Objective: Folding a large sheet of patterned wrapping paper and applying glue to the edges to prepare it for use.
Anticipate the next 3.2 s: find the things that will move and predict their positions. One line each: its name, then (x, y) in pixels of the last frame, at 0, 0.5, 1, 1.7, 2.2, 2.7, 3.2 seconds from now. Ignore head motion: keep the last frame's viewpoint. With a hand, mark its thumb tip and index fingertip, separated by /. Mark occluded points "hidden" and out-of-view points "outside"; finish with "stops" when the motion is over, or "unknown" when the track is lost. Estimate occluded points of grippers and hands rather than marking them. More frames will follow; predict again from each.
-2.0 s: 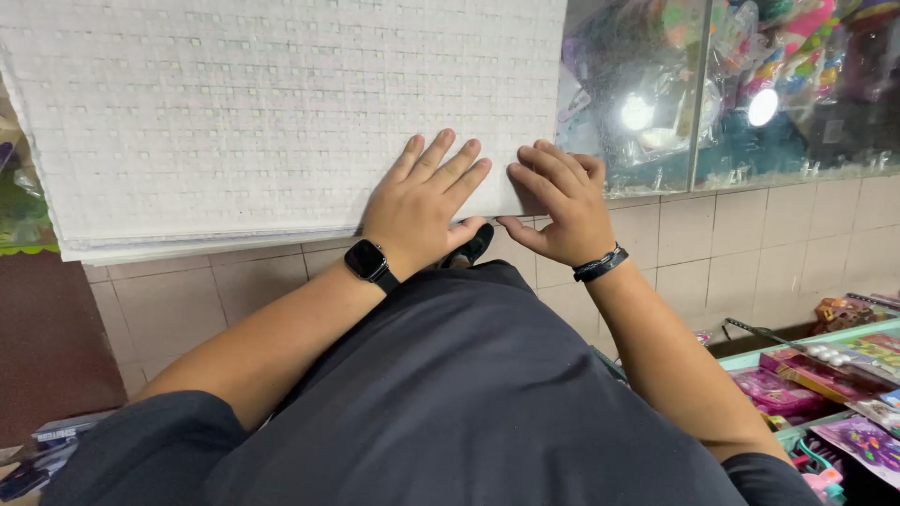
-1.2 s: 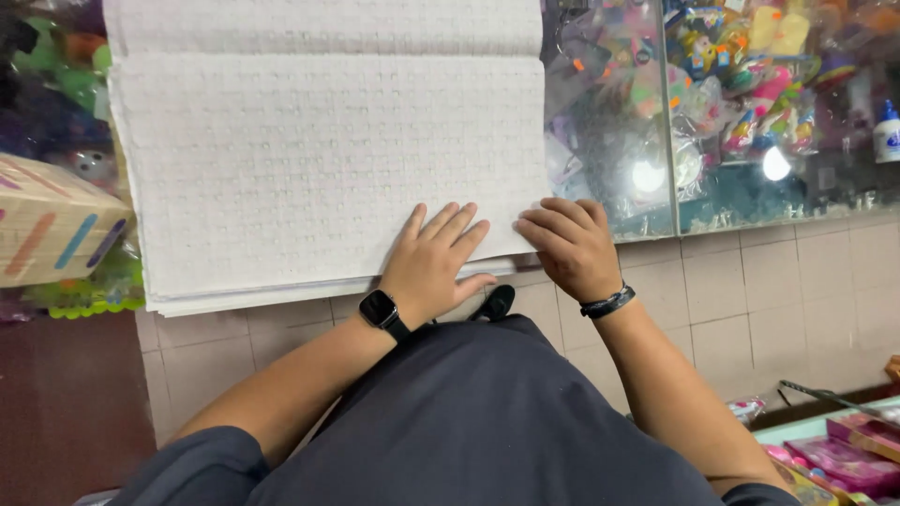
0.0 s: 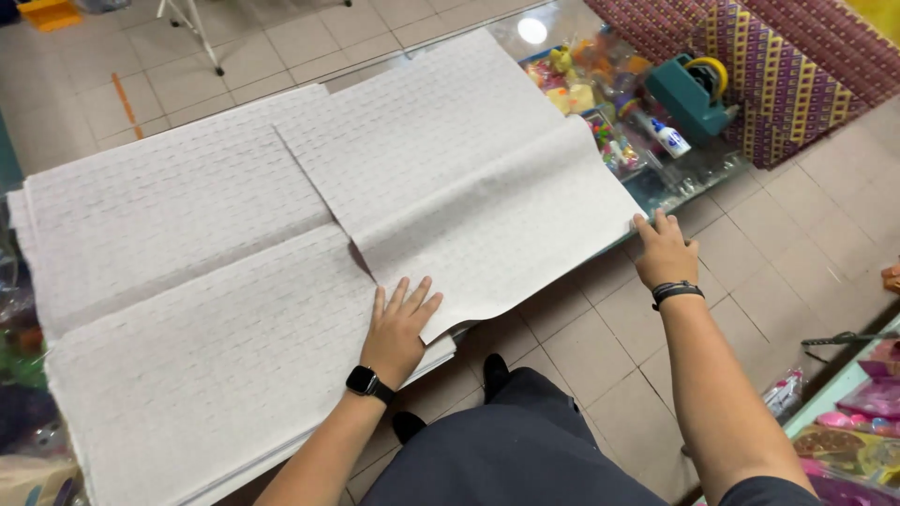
pink plaid wrapping paper sheet with white back: (457, 187) (406, 168) (406, 168) (450, 192) (468, 225) (468, 235) (465, 235)
white glue bottle with blue nozzle: (671, 138) (646, 146) (659, 85) (619, 66) (599, 33) outside outside
right hand: (652, 249)/(638, 219) (641, 159)/(652, 145) (665, 80)/(653, 88) (627, 52)/(607, 69) (589, 26)/(587, 40) outside outside/(542, 0)

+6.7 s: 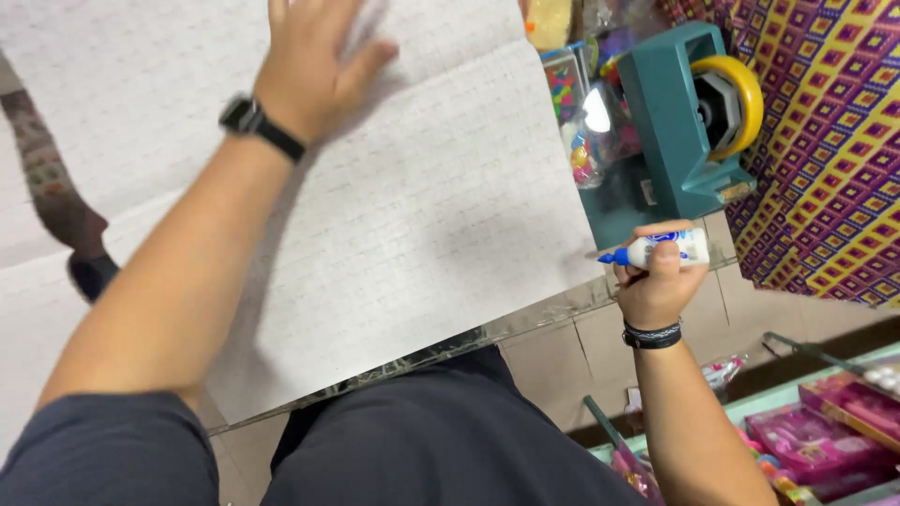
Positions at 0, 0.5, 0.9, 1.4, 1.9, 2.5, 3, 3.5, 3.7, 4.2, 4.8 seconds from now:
pink plaid wrapping paper sheet with white back: hidden (282, 140) (235, 164) (248, 280) (265, 293) (277, 296) (291, 271) (296, 247) (299, 230) (306, 207) (332, 193)
white glue bottle with blue nozzle: (664, 250) (573, 255) (380, 331) (272, 366) (266, 371) (332, 349) (432, 316) (529, 281) (567, 267) (640, 245) (629, 214)
right hand: (666, 240)/(638, 241) (531, 269)/(529, 257) (298, 377)/(320, 347) (179, 413)/(205, 415) (169, 416)/(199, 417) (244, 384)/(273, 393) (361, 341)/(388, 354) (476, 294)/(500, 316) (522, 278)/(541, 302) (611, 250)/(624, 282) (586, 227)/(614, 229)

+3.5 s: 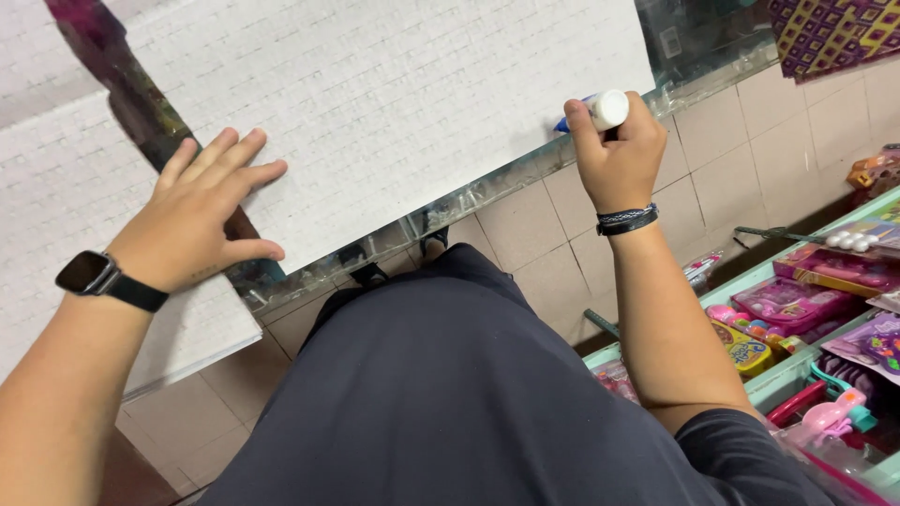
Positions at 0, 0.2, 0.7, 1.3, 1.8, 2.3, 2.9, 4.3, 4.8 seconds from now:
pink plaid wrapping paper sheet with white back: (380, 77) (377, 62) (377, 41) (391, 38) outside outside outside outside (433, 12)
white glue bottle with blue nozzle: (599, 112) (633, 95) (700, 63) (696, 22) (702, 17) stops
left hand: (282, 260)/(281, 167) (281, 261)/(282, 167) (289, 255)/(285, 167) (243, 59)/(100, 35) (194, 79)/(135, 53) (97, 22)/(88, 22) (46, 15)/outside outside unknown
right hand: (573, 102)/(594, 126) (613, 83)/(631, 108) (694, 44)/(708, 75) (676, 15)/(713, 0) (362, 39)/outside (343, 78)/outside (318, 73)/outside (256, 9)/outside (405, 32)/(399, 59)

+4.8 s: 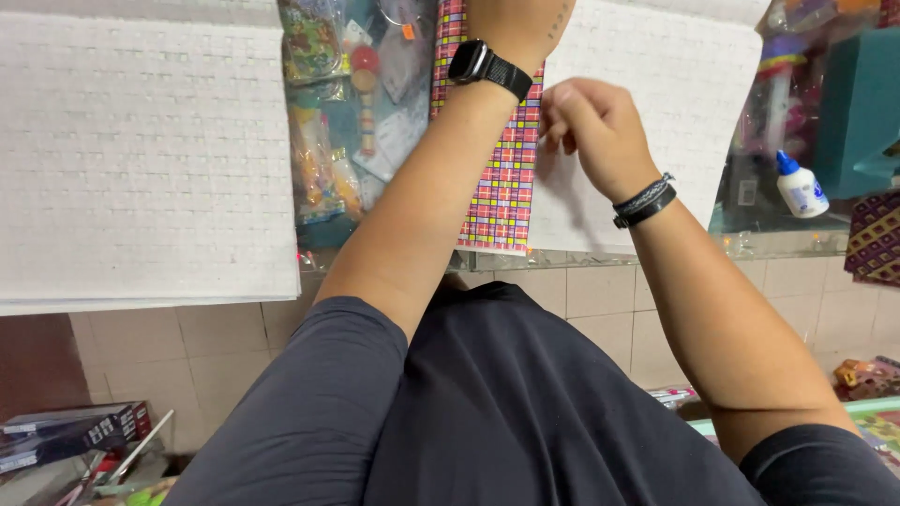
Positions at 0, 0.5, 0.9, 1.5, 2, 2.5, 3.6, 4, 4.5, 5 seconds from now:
pink plaid wrapping paper sheet with white back: (591, 91) (605, 115) (603, 117) (593, 125) (590, 124) (586, 131) (582, 153) (579, 143) (587, 128) (596, 96)
right hand: (558, 97)/(539, 114) (521, 159)/(531, 128) (519, 160)/(528, 125) (518, 162)/(531, 124) (520, 162)/(540, 105) (510, 261)/(507, 241) (462, 266)/(460, 235) (437, 272)/(426, 230) (434, 271)/(424, 231) (437, 256)/(426, 228)

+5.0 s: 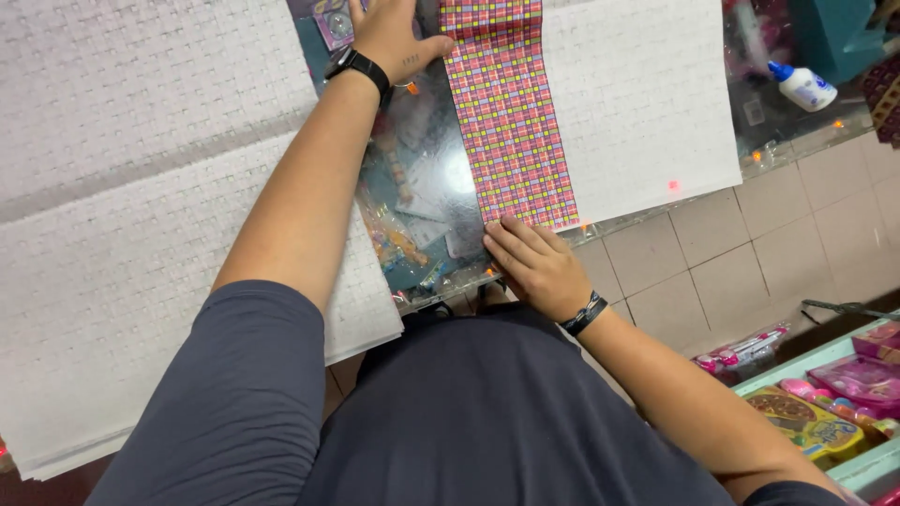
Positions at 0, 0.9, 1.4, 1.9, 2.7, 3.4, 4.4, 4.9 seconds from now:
pink plaid wrapping paper sheet with white back: (591, 77) (580, 74) (582, 86) (599, 72) (533, 62) (565, 41) (569, 34) (546, 26)
right hand: (500, 259)/(484, 238) (513, 307)/(505, 297) (532, 343)/(526, 330) (530, 311)/(520, 301) (664, 238)/(662, 231) (721, 184)/(711, 188) (736, 171)/(732, 180) (643, 209)/(644, 219)

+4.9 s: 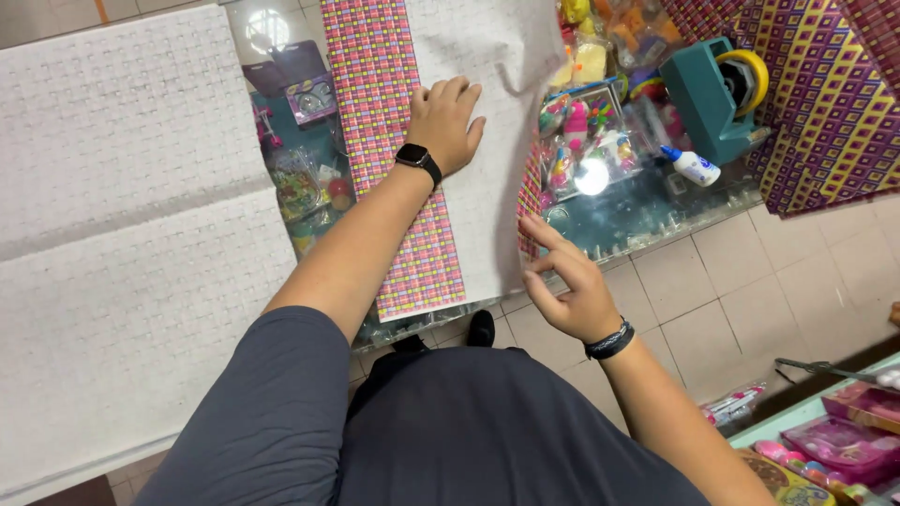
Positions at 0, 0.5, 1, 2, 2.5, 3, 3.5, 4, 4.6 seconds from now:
pink plaid wrapping paper sheet with white back: (450, 119) (440, 113) (437, 115) (429, 153) (423, 157) (421, 166) stops
left hand: (483, 118)/(481, 89) (498, 96)/(480, 67) (430, 179)/(433, 124) (430, 233)/(419, 201) (413, 233)/(417, 209) (427, 253)/(417, 207) (424, 261)/(416, 207) (423, 259)/(413, 204) (422, 260)/(420, 212)
right hand: (529, 271)/(531, 279) (543, 279)/(543, 290) (513, 281)/(517, 293) (453, 262)/(460, 266) (430, 267)/(436, 267) (423, 277)/(424, 257) (424, 280)/(418, 254) stops

